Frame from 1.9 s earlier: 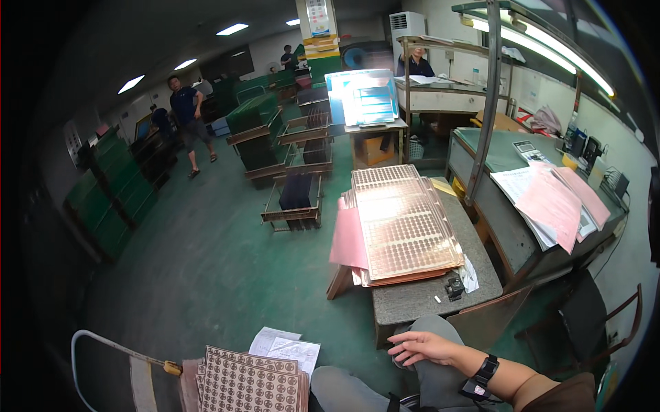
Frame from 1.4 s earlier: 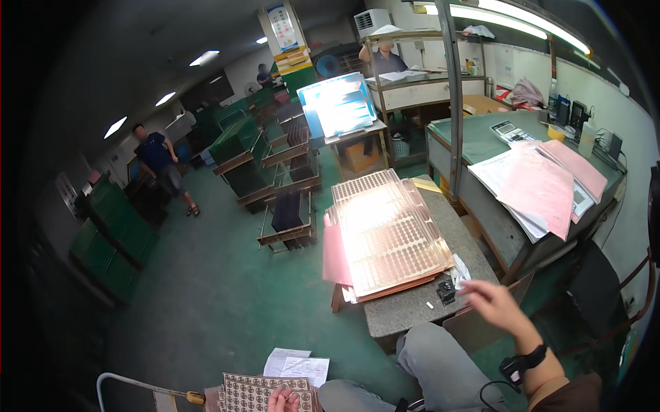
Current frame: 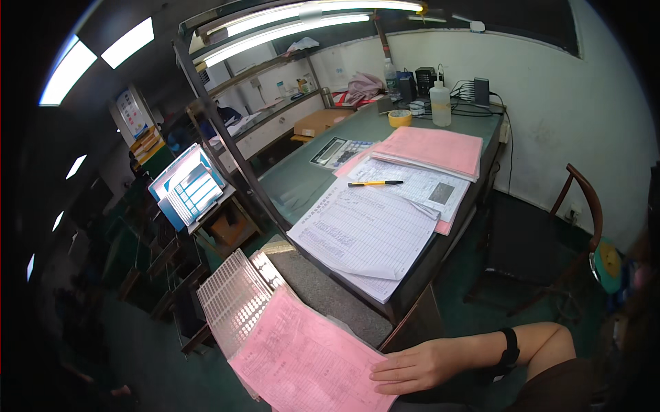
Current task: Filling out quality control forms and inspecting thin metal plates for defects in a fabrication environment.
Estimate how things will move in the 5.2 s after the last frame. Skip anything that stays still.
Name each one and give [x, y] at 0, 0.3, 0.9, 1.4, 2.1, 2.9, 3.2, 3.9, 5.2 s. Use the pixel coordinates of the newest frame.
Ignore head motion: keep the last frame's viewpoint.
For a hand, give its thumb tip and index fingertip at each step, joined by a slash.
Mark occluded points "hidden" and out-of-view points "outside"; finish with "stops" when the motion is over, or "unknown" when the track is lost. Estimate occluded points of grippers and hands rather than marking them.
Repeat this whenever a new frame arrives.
pink form in clear plastic sleeve: [309, 360] [307, 370] [300, 369] [289, 373] [290, 373] [291, 377] [295, 378] stops
yellow and black pen: [374, 183] [374, 183] [375, 180] [373, 143] [374, 280] [383, 261] [389, 211] [386, 202] [381, 203]
left hand: outside/[287, 391] [305, 401]/[290, 389] [302, 404]/[292, 392] [298, 407]/[286, 393] [297, 406]/[291, 392] [298, 411]/[293, 396] [300, 410]/[296, 396] outside/[297, 405] [307, 410]/[301, 397]
right hand: [402, 384]/[384, 385] [406, 377]/[391, 379] [401, 179]/[392, 167] [376, 170]/[378, 166] [360, 276]/[338, 280] [370, 258]/[349, 263] [365, 215]/[354, 213] [364, 226]/[365, 222] [367, 227]/[371, 225]

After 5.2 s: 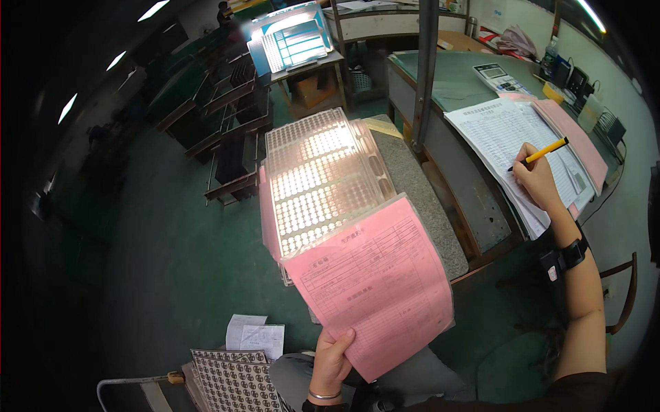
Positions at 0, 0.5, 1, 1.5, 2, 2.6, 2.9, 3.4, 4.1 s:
right hand: [514, 166]/[519, 167] [512, 166]/[515, 167] [508, 167]/[514, 167] [509, 164]/[514, 167] [521, 151]/[522, 153] [513, 162]/[517, 163] [511, 164]/[514, 164] [512, 161]/[518, 163] [515, 160]/[520, 163]

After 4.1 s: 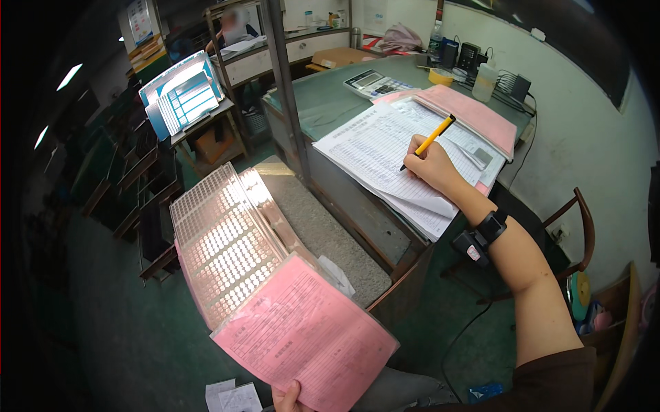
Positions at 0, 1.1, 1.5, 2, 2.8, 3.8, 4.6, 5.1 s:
pink form in clear plastic sleeve: [306, 336] [302, 337] [304, 336] [304, 337] [303, 343] [310, 347] [300, 345] [290, 340]
yellow and black pen: [429, 141] [428, 140] [429, 140] [429, 140] [444, 128] [444, 128] [450, 125] [452, 123]
left hand: [297, 382]/[285, 358] [297, 387]/[288, 368] [294, 386]/[286, 369] [296, 386]/[285, 368] [293, 389]/[281, 370] [297, 387]/[286, 369] [289, 392]/[274, 373] [289, 393]/[278, 371]
right hand: [405, 161]/[412, 163] [405, 161]/[411, 162] [407, 159]/[414, 162] [409, 158]/[415, 159] [423, 142]/[430, 146] [424, 142]/[430, 146] [430, 135]/[435, 139] [432, 132]/[439, 136]

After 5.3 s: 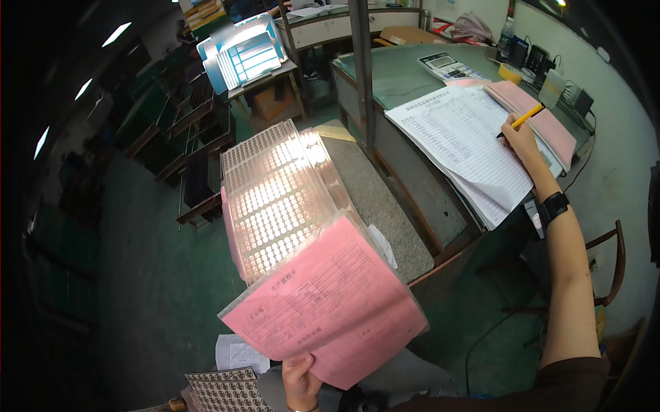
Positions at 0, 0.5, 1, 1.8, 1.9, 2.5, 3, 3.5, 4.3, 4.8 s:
pink form in clear plastic sleeve: [326, 304] [327, 308] [325, 307] [275, 248] [284, 242] [291, 239] [284, 236] [281, 230] [281, 233] [291, 230]
yellow and black pen: [522, 119] [518, 122] [519, 122] [382, 268] [377, 256] [365, 246] [330, 235] [301, 234] stops
left hand: [309, 356]/[304, 332] [306, 359]/[298, 336] [302, 359]/[296, 339] [260, 287]/[253, 263] [257, 274]/[243, 261] [339, 285]/[315, 258] [301, 276]/[290, 256] [253, 297]/[250, 276] [255, 296]/[257, 275] unknown
right hand: [501, 125]/[507, 130] [498, 130]/[503, 135] [499, 130]/[505, 136] [360, 266]/[359, 236] [356, 249]/[359, 226] [355, 225]/[360, 222] [306, 224]/[298, 224] [286, 251]/[291, 247] [289, 248]/[293, 244] [290, 249]/[296, 245]

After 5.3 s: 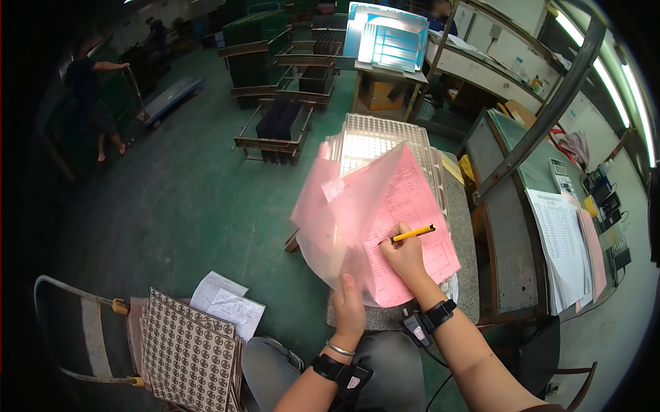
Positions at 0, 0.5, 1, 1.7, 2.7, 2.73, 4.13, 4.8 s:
pink form in clear plastic sleeve: [392, 227] [391, 226] [389, 230] [298, 272] [248, 337] [246, 331] [238, 307] [222, 305]
yellow and black pen: [408, 235] [410, 233] [412, 231] [416, 328] hidden hidden [390, 305] [390, 305]
right hand: [385, 240]/[391, 241] [387, 239]/[392, 239] [387, 240]/[392, 240] [412, 310]/[409, 300] [286, 321]/[284, 314] [282, 316]/[280, 309] [260, 326]/[260, 324] [206, 312]/[202, 297]

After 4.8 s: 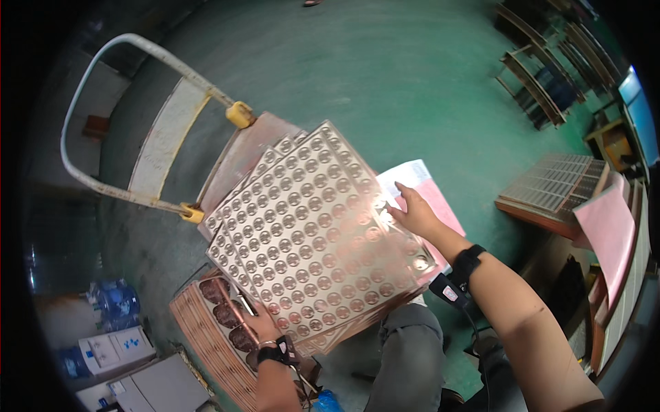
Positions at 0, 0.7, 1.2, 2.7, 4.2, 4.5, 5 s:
copper plates with large circle pattern: [320, 235] [305, 237] [289, 244] [360, 344] stops
long copper plate with small circle pattern: [632, 278] [632, 278] [632, 278] [622, 298] [614, 324] [626, 316] [601, 346]
left hand: [257, 302]/[243, 304] [273, 312]/[271, 311] [283, 310]/[271, 311] [561, 343]/[562, 332] [548, 403]/[565, 370] outside/[568, 383] [515, 395]/[529, 359]
right hand: [391, 208]/[397, 184] [374, 226]/[379, 193] [392, 251]/[392, 223] [588, 368]/[599, 360] [583, 405]/[588, 384] [580, 411]/[590, 385] unknown

